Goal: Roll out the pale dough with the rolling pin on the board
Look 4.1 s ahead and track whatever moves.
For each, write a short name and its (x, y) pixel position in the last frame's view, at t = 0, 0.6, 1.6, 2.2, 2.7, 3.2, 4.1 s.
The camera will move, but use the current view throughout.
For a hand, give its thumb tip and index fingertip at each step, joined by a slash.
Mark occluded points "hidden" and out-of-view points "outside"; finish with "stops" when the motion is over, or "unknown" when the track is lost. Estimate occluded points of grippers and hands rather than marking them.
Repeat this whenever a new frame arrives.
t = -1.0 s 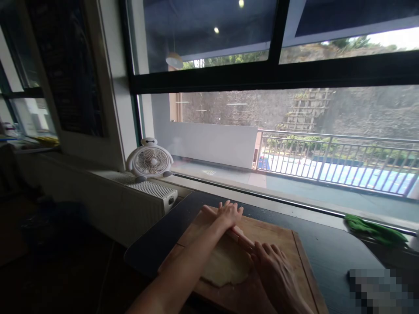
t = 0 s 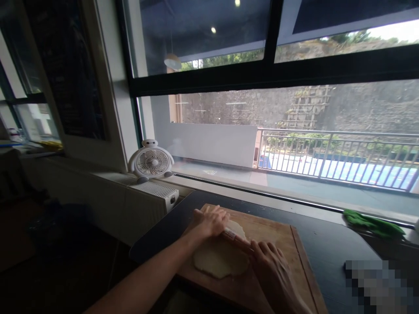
wooden rolling pin: (230, 235) (235, 227) (235, 226) (217, 227) (211, 242) (206, 229) (203, 232)
right hand: (257, 256)/(250, 247) (262, 245)/(256, 244) (265, 248)/(256, 246) (228, 210)/(230, 213) (227, 235)/(227, 224) (210, 210)/(212, 213) (209, 212)/(212, 209)

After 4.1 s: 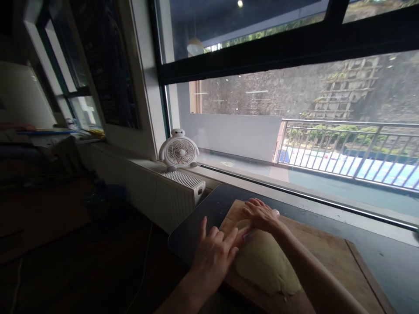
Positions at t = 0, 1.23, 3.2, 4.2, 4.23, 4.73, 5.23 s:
wooden rolling pin: (242, 230) (265, 247) (261, 233) (260, 233) (262, 235) (265, 243) (273, 255)
left hand: (235, 245)/(238, 228) (251, 256)/(251, 239) (258, 238)/(259, 233) (256, 240)/(258, 232) (256, 242)/(259, 233) (267, 251)/(266, 247) (266, 263)/(271, 251)
right hand: (245, 208)/(246, 204) (280, 250)/(276, 245) unknown

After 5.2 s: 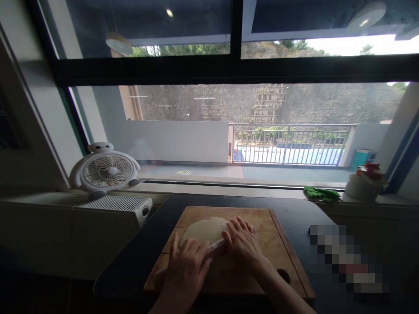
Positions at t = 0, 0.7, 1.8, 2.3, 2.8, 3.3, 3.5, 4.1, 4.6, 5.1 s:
wooden rolling pin: (215, 247) (210, 239) (213, 244) (225, 219) (223, 220) (221, 219) (214, 234) (214, 223) (214, 235) (217, 221)
left hand: (207, 257)/(213, 244) (204, 241)/(207, 237) (206, 247)/(206, 228) (225, 207)/(223, 207) (220, 210)/(219, 208) (217, 213)/(217, 213) (205, 232)/(207, 220) (209, 213)/(208, 210) (202, 233)/(205, 227) (215, 208)/(214, 207)
right hand: (225, 232)/(226, 224) (220, 220)/(222, 217) (228, 249)/(229, 229) (236, 213)/(240, 211) (232, 217)/(237, 214) (229, 220)/(235, 215) (226, 236)/(232, 218) (223, 214)/(226, 214) (229, 223)/(227, 228) (227, 218)/(227, 210)

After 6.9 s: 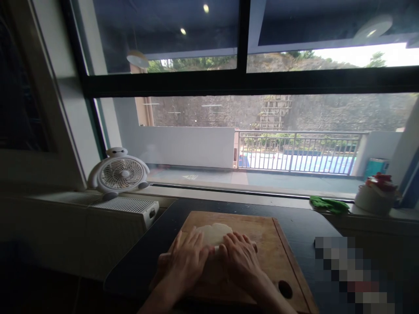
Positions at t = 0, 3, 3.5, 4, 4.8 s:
wooden rolling pin: (212, 252) (230, 261) (217, 262) (217, 252) (213, 247)
left hand: (207, 247)/(206, 234) (240, 222)/(237, 210) (221, 216)/(217, 209) (233, 222)/(229, 212) (205, 258)/(209, 241)

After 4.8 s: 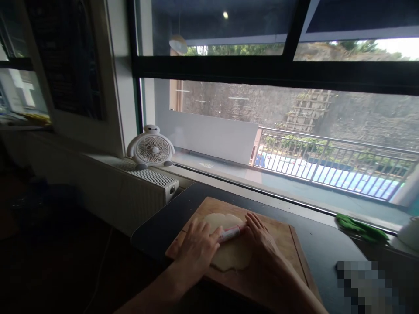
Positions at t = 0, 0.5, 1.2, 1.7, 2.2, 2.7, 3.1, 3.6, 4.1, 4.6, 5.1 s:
wooden rolling pin: (226, 235) (223, 231) (224, 235) (225, 243) (227, 225) (223, 238) (234, 234) (234, 236) (235, 249) (246, 242) (229, 252)
left hand: (218, 244)/(223, 229) (214, 235)/(222, 225) (220, 236)/(222, 230) (220, 237)/(218, 242) (228, 208)/(223, 211) (216, 224)/(220, 222) (231, 211)/(230, 214) (236, 217)/(235, 215) (230, 226)/(234, 221) (252, 222)/(252, 218) (234, 232)/(234, 222)
right hand: (248, 228)/(245, 217) (230, 207)/(231, 204) (236, 215)/(236, 207) (243, 236)/(245, 224) (240, 216)/(240, 209) (239, 254)/(242, 237) (243, 255)/(244, 240) (252, 259)/(246, 239) (251, 277)/(250, 269) (263, 272)/(262, 269) (241, 283)/(241, 278)

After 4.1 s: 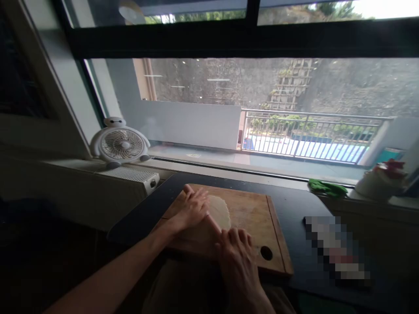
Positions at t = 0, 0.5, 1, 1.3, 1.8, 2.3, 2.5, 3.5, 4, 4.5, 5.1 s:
wooden rolling pin: (211, 224) (223, 216) (205, 228) (218, 224) (198, 232) (199, 233) (188, 236) (179, 232) (180, 235) (160, 230) (171, 232)
left hand: (208, 206)/(212, 201) (230, 199)/(230, 195) (211, 211)/(212, 202) (227, 206)/(228, 201) (208, 215)/(208, 204) (207, 216)/(208, 201) (196, 218)/(197, 201) (173, 267)/(172, 244) (176, 268)/(176, 241) (149, 250)/(154, 230) (161, 249)/(166, 231)
right hand: (224, 244)/(224, 238) (235, 238)/(235, 235) (214, 250)/(215, 246) (225, 248)/(224, 244) (202, 261)/(201, 242) (198, 263)/(196, 243) (189, 265)/(185, 243) (164, 215)/(160, 212) (174, 220)/(170, 214) (143, 208)/(149, 196) (168, 211)/(166, 204)

